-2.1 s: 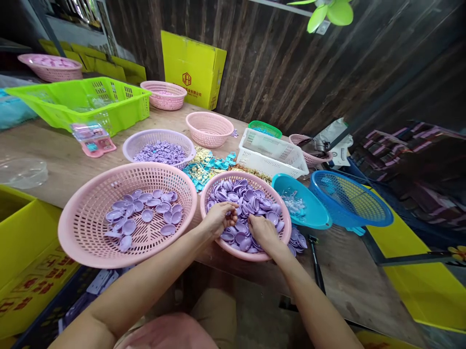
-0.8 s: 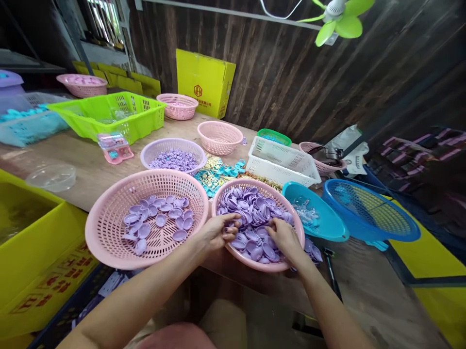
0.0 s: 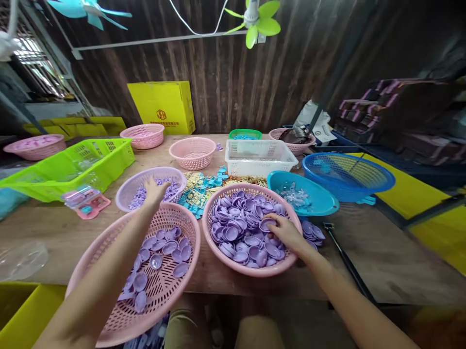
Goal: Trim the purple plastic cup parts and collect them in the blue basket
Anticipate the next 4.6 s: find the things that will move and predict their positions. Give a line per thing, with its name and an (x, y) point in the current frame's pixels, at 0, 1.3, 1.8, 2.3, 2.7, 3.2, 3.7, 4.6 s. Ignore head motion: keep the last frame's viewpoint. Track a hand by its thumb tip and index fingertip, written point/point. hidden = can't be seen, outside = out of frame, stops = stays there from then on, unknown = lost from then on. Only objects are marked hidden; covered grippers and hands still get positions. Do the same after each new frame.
handful of purple cup parts: hidden (268, 238) (277, 229) (276, 236) (334, 254) (321, 250) hidden hidden
left hand: (173, 182)/(163, 174) (247, 223)/(243, 227) (265, 224)/(261, 228) (273, 228)/(269, 227) (331, 264)/(332, 249) (326, 260)/(330, 245) (254, 250)/(261, 245) unknown
right hand: (268, 224)/(262, 220) (268, 244)/(268, 251) (276, 226)/(272, 227) (276, 231)/(269, 230) (334, 250)/(329, 245) (331, 246)/(330, 245) (333, 242)/(332, 237) (274, 237)/(267, 237)

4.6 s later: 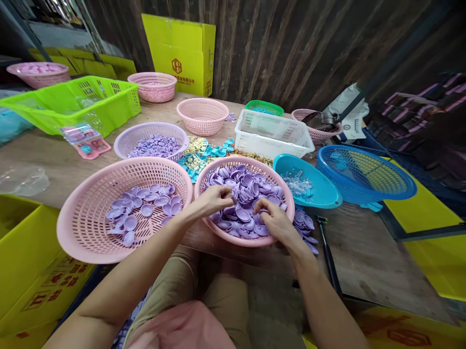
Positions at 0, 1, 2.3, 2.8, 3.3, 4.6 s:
black-handled hammer: (328, 254) (328, 254) (347, 255) stops
handful of purple cup parts: hidden hidden hidden (246, 204) (255, 205) (299, 240)
right hand: (263, 215)/(256, 213) (316, 228)/(315, 235) (334, 245)/(336, 243) (300, 210)/(300, 207) (255, 209)/(253, 204) (307, 234)/(308, 233)

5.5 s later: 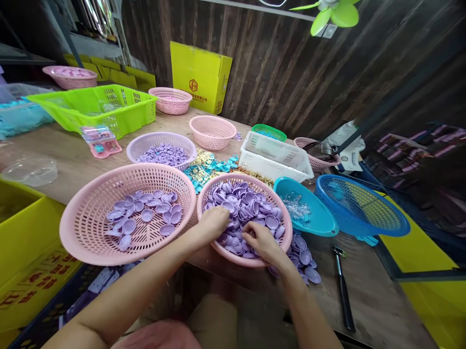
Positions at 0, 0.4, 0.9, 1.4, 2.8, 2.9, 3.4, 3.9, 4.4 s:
handful of purple cup parts: hidden hidden hidden hidden (259, 219) (253, 217) (237, 210) (251, 206) (249, 213)
left hand: (227, 220)/(225, 221) (230, 212)/(230, 218) (242, 210)/(240, 216) (207, 190)/(208, 188) (221, 198)/(218, 201) (217, 191)/(218, 194) (218, 206)/(224, 202) (231, 208)/(228, 204) (238, 202)/(234, 202)
right hand: (244, 235)/(245, 235) (255, 226)/(254, 222) (257, 217)/(253, 216) (238, 210)/(234, 203) (257, 216)/(254, 214) (250, 213)/(248, 209) (233, 210)/(232, 211) (251, 200)/(252, 202) (245, 203)/(244, 203)

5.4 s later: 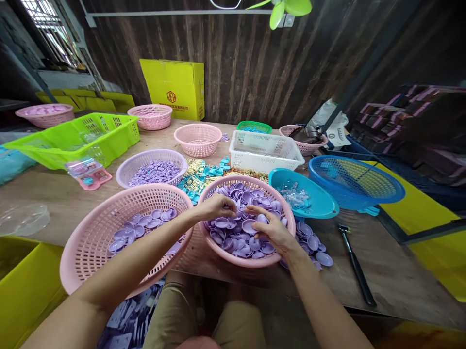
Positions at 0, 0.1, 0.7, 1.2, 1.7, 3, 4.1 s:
handful of purple cup parts: (261, 221) (261, 221) (336, 248) hidden hidden hidden hidden
left hand: (236, 218)/(236, 217) (244, 220)/(243, 219) (312, 267)/(319, 266) (318, 283)/(329, 266) (219, 219)/(221, 220) (226, 241)/(236, 235) (218, 239)/(223, 246)
right hand: (252, 226)/(248, 211) (250, 226)/(248, 213) (331, 242)/(334, 242) (342, 242)/(346, 239) (237, 226)/(232, 226) (235, 227)/(236, 235) (221, 237)/(220, 243)

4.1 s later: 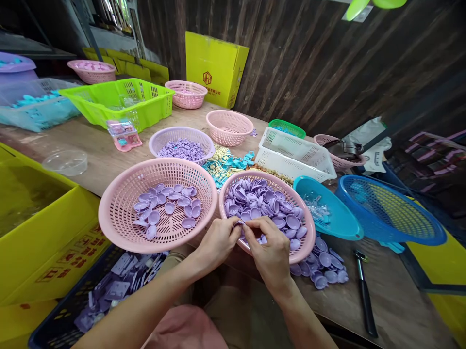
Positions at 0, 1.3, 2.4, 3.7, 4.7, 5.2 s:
purple plastic cup part: (241, 225) (182, 193) hidden hidden hidden hidden
left hand: (239, 226)/(242, 234) (197, 201)/(199, 191) (271, 229)/(270, 219) (249, 203)/(252, 205) (232, 199)/(238, 197) (247, 215)/(257, 208)
right hand: (247, 226)/(244, 231) (245, 210)/(242, 207) (283, 223)/(281, 222) (353, 266)/(354, 261) (252, 210)/(251, 210) (262, 211)/(260, 212)

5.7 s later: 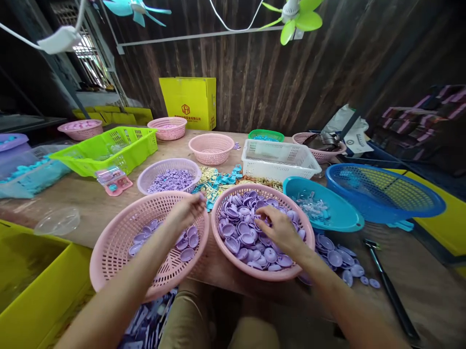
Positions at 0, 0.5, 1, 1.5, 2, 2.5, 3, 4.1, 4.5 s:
purple plastic cup part: hidden hidden (228, 224) (222, 229) (220, 240) (224, 225) (226, 217) (318, 272) hidden
left hand: (201, 195)/(206, 192) (228, 225)/(229, 212) (238, 222)/(236, 214) (224, 227)/(226, 221) (233, 226)/(232, 224) (224, 223)/(229, 223) (230, 216)/(232, 218) (318, 277)/(328, 276) (317, 290)/(326, 288)
right hand: (256, 220)/(253, 217) (249, 239)/(247, 243) (245, 231)/(243, 235) (250, 243)/(245, 245) (246, 229)/(242, 226) (252, 235)/(249, 235) (250, 247)/(250, 248) (371, 280)/(369, 271) (371, 286)/(358, 276)

